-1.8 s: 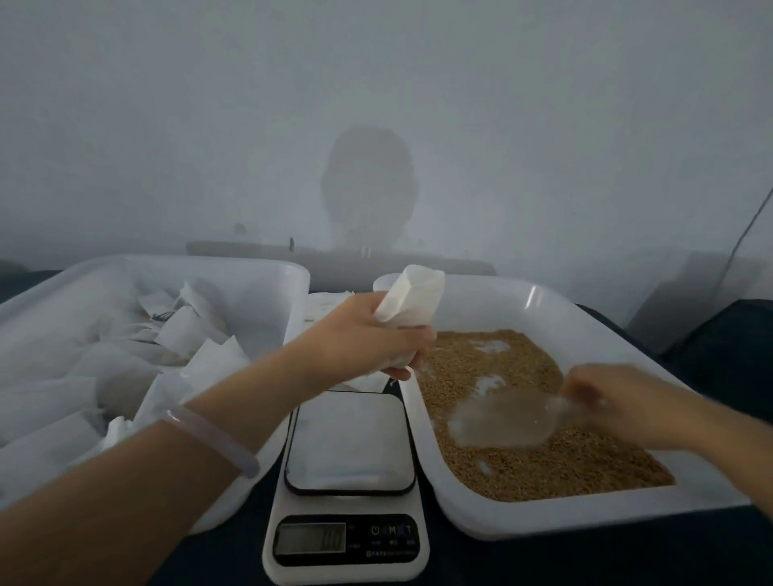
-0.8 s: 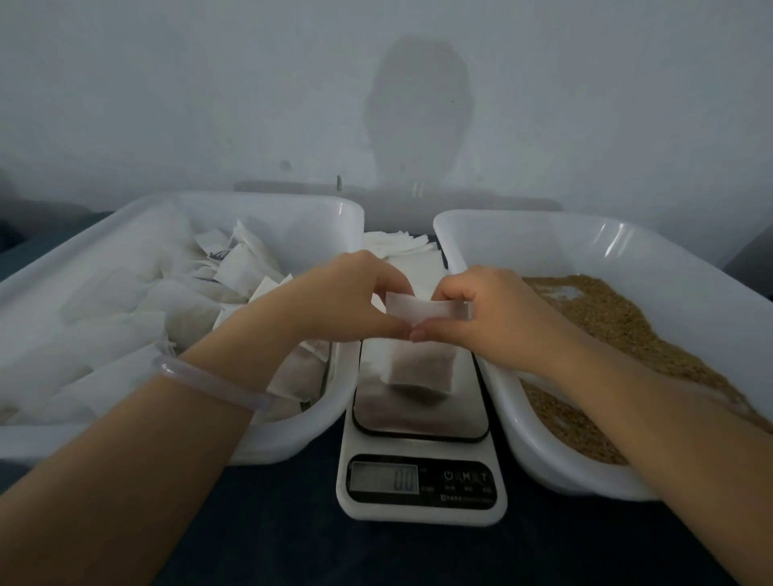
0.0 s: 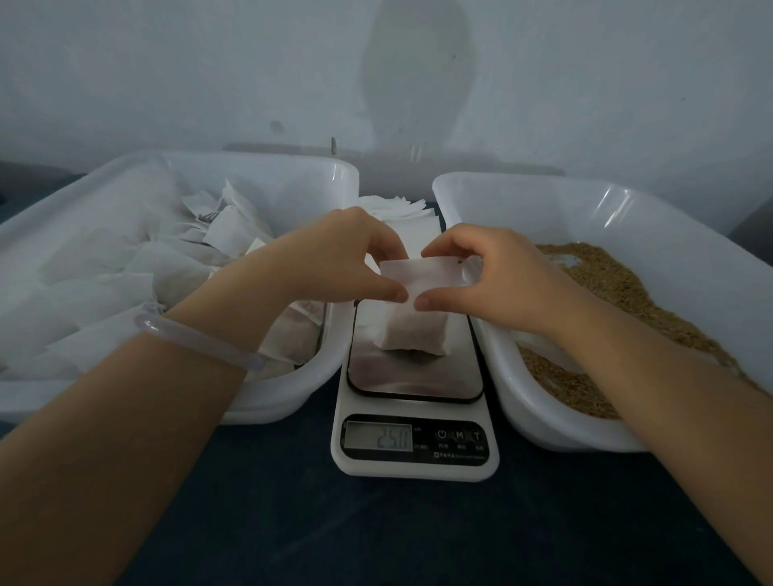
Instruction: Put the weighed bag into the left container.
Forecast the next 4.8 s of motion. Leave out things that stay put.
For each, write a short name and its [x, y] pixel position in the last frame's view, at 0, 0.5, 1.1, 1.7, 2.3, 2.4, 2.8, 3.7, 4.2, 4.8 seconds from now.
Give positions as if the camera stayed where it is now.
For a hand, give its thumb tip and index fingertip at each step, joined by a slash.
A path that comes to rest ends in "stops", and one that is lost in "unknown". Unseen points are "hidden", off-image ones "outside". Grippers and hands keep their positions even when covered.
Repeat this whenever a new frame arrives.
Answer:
white drawstring filter bag: [414, 306] [416, 306] [332, 165] [291, 249] [302, 242] [302, 240] [310, 255] [310, 267] [273, 245] hidden
left hand: [408, 293]/[412, 281] [412, 294]/[414, 282] [293, 137]/[297, 152] [251, 237]/[252, 241] [254, 222]/[247, 211] [244, 197]/[240, 188] [282, 229]/[282, 221] [294, 260]/[297, 247] [260, 208]/[279, 220] [335, 202]/[354, 208]
right hand: [409, 302]/[415, 258] [413, 297]/[418, 260] [433, 238]/[444, 215] [439, 243]/[439, 226] [439, 250]/[434, 230] [438, 248]/[433, 231] [432, 257]/[427, 238] [433, 260]/[427, 240] [432, 256]/[425, 235] [417, 241]/[424, 251]

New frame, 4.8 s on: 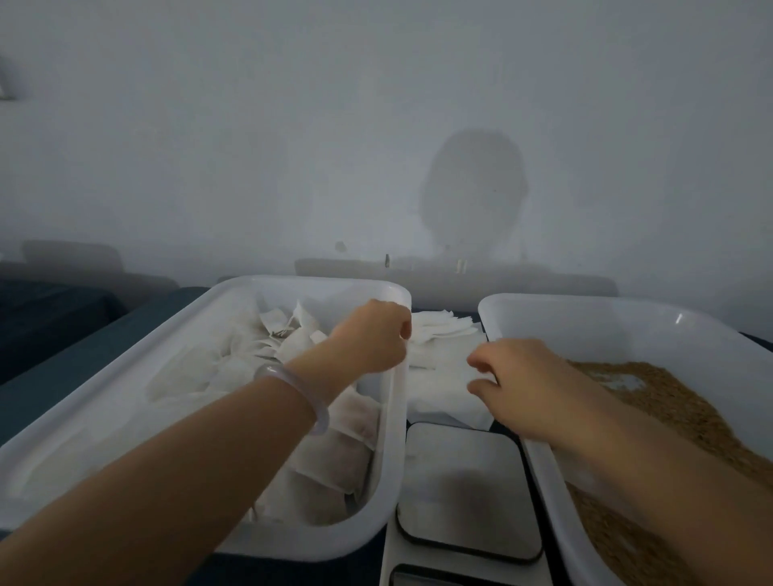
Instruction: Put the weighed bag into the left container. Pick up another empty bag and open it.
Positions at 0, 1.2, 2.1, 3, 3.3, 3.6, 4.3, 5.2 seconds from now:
white drawstring filter bag: hidden [484, 341] [473, 353] [489, 358] [485, 373] [497, 372] [491, 353] [474, 345]
left hand: [389, 328]/[405, 331] [428, 259]/[450, 294] [479, 355]/[480, 352] [508, 394]/[492, 322] [473, 388]/[480, 352] [477, 388]/[482, 353] [469, 362]/[447, 338] [509, 353]/[477, 351]
right hand: [465, 375]/[472, 384] [490, 326]/[485, 340] [512, 339]/[508, 337] [500, 370]/[477, 373] [496, 372]/[476, 380] [499, 368]/[481, 377] [496, 360]/[499, 346] [660, 389]/[639, 364]

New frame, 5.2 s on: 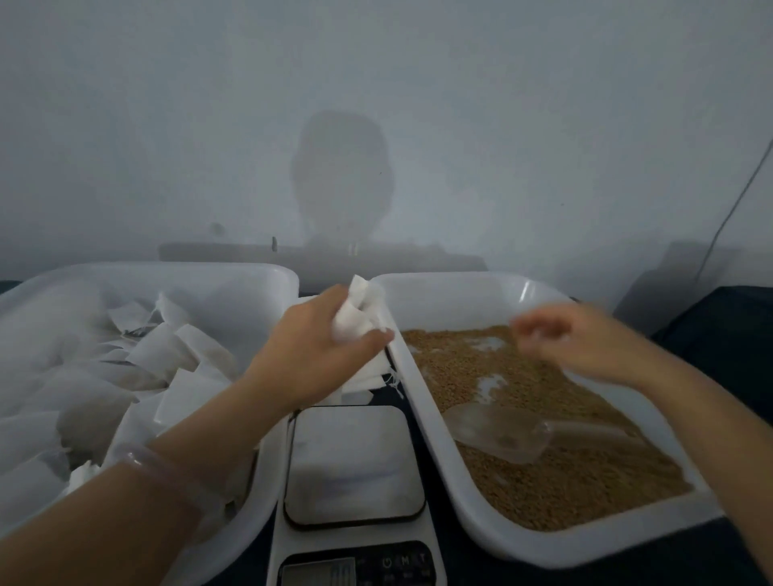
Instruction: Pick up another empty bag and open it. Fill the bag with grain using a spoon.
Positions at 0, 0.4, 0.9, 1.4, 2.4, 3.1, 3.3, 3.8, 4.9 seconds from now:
white drawstring filter bag: [356, 320] [361, 335] [359, 340] [359, 340] [357, 340] [438, 331] [470, 331] [500, 367] [483, 356]
clear plastic scoop: [519, 433] [507, 426] [562, 362] [510, 379] [546, 425] [594, 405] [662, 339] [689, 366] [633, 325]
left hand: [389, 325]/[360, 326] [405, 334]/[381, 335] [393, 333]/[372, 343] [391, 330]/[366, 350] [401, 341]/[376, 340] [486, 350]/[445, 328] [509, 358]/[472, 338] [551, 387]/[494, 361] [514, 361]/[472, 346]
right hand: [511, 345]/[496, 325] [551, 433]/[557, 418] [588, 383]/[603, 341] [541, 426]/[561, 396] [598, 426]/[567, 401] [624, 393]/[599, 361] [669, 343]/[647, 308] [665, 330]/[638, 306] [660, 313]/[629, 290]

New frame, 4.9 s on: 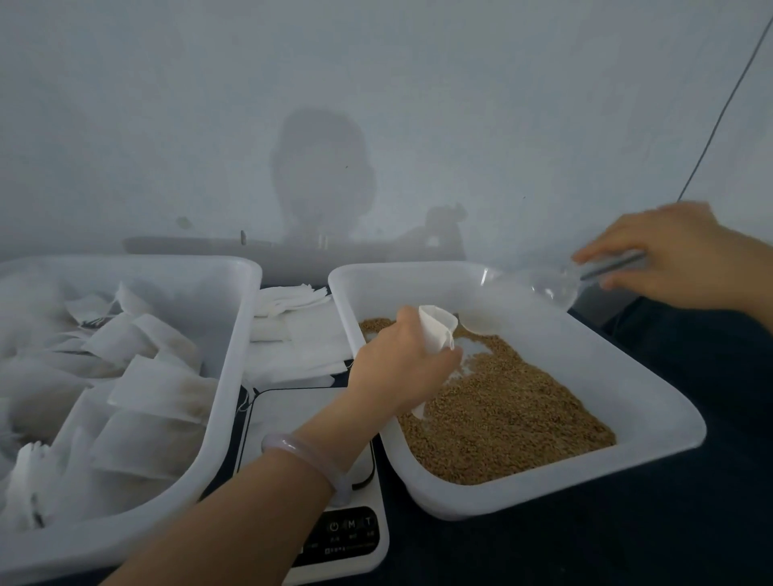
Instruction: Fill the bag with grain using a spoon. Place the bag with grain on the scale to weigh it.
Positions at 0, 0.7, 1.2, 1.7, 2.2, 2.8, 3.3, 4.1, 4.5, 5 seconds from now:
white drawstring filter bag: [431, 336] [428, 333] [441, 351] [437, 345] [430, 335] [441, 352] [437, 344] [339, 326] [326, 317] [315, 326]
clear plastic scoop: [531, 294] [544, 349] [511, 295] [576, 384] [560, 384] [512, 304] [522, 305] [538, 431] stops
left hand: [459, 340]/[422, 327] [459, 334]/[419, 324] [472, 357]/[424, 331] [468, 348]/[422, 332] [466, 335]/[417, 325] [471, 356]/[423, 336] [455, 343]/[423, 335] [353, 288]/[376, 261] [315, 374]/[313, 355] [312, 354]/[297, 359]
right hand: [589, 291]/[561, 271] [602, 361]/[576, 333] [579, 268]/[546, 246] [622, 354]/[588, 341] [624, 378]/[594, 357] [580, 281]/[554, 260] [591, 305]/[566, 277] [351, 333]/[339, 293] [331, 308]/[322, 297] [322, 331]/[319, 326]

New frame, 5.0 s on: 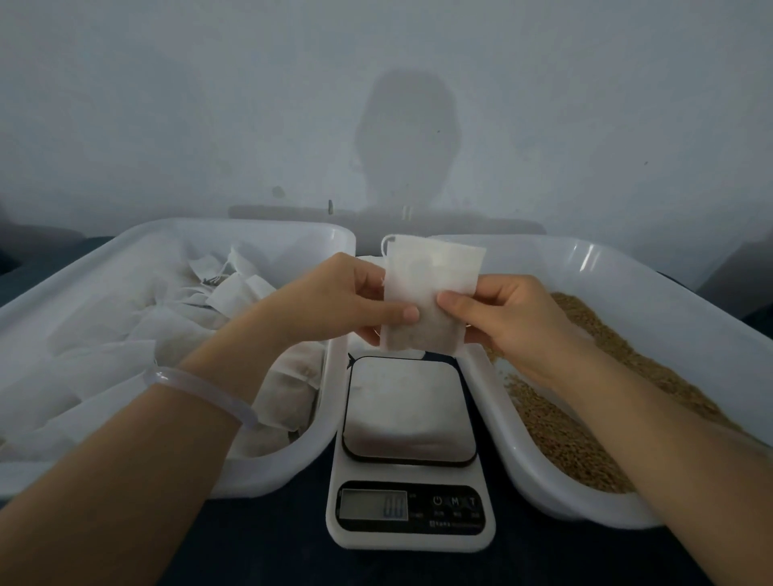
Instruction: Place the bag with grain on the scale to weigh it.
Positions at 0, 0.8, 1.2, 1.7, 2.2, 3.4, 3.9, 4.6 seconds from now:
white drawstring filter bag: [428, 295] [410, 361] stops
left hand: [423, 323]/[410, 327] [397, 359]/[378, 351] [401, 363]/[385, 351] [401, 362]/[390, 350] [413, 367]/[397, 357] [418, 376]/[405, 355] [415, 376]/[401, 359] [416, 376]/[396, 361]
right hand: [433, 301]/[430, 295] [421, 359]/[428, 347] [413, 362]/[414, 309] [413, 360]/[415, 307] [413, 341]/[420, 343] [410, 365]/[410, 317] [411, 364]/[410, 326] [413, 355]/[414, 327]

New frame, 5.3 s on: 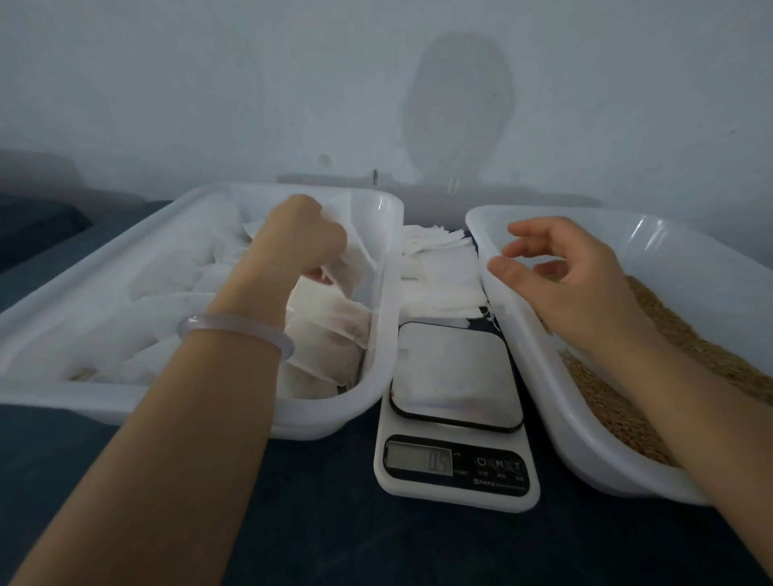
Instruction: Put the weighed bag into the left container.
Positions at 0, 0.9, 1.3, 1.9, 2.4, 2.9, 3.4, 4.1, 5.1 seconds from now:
white drawstring filter bag: [344, 251] [332, 277] hidden hidden hidden hidden hidden hidden hidden
white drawstring filter bag: hidden hidden hidden [437, 298] [471, 246] [474, 234] [460, 246] [460, 247] [476, 247]
left hand: [323, 242]/[328, 247] [302, 249]/[311, 233] [430, 245]/[441, 236] [413, 241]/[425, 220] [476, 226]/[468, 216] [454, 241]/[448, 235] [443, 234]/[447, 217] [445, 224]/[458, 225] [444, 238]/[454, 224]
right hand: [491, 255]/[507, 225] [494, 271]/[500, 247] [440, 271]/[446, 273] [447, 287]/[450, 281] [497, 223]/[489, 238] [501, 233]/[487, 230] [503, 231]/[512, 219] [495, 260]/[478, 252] [491, 259]/[495, 254]

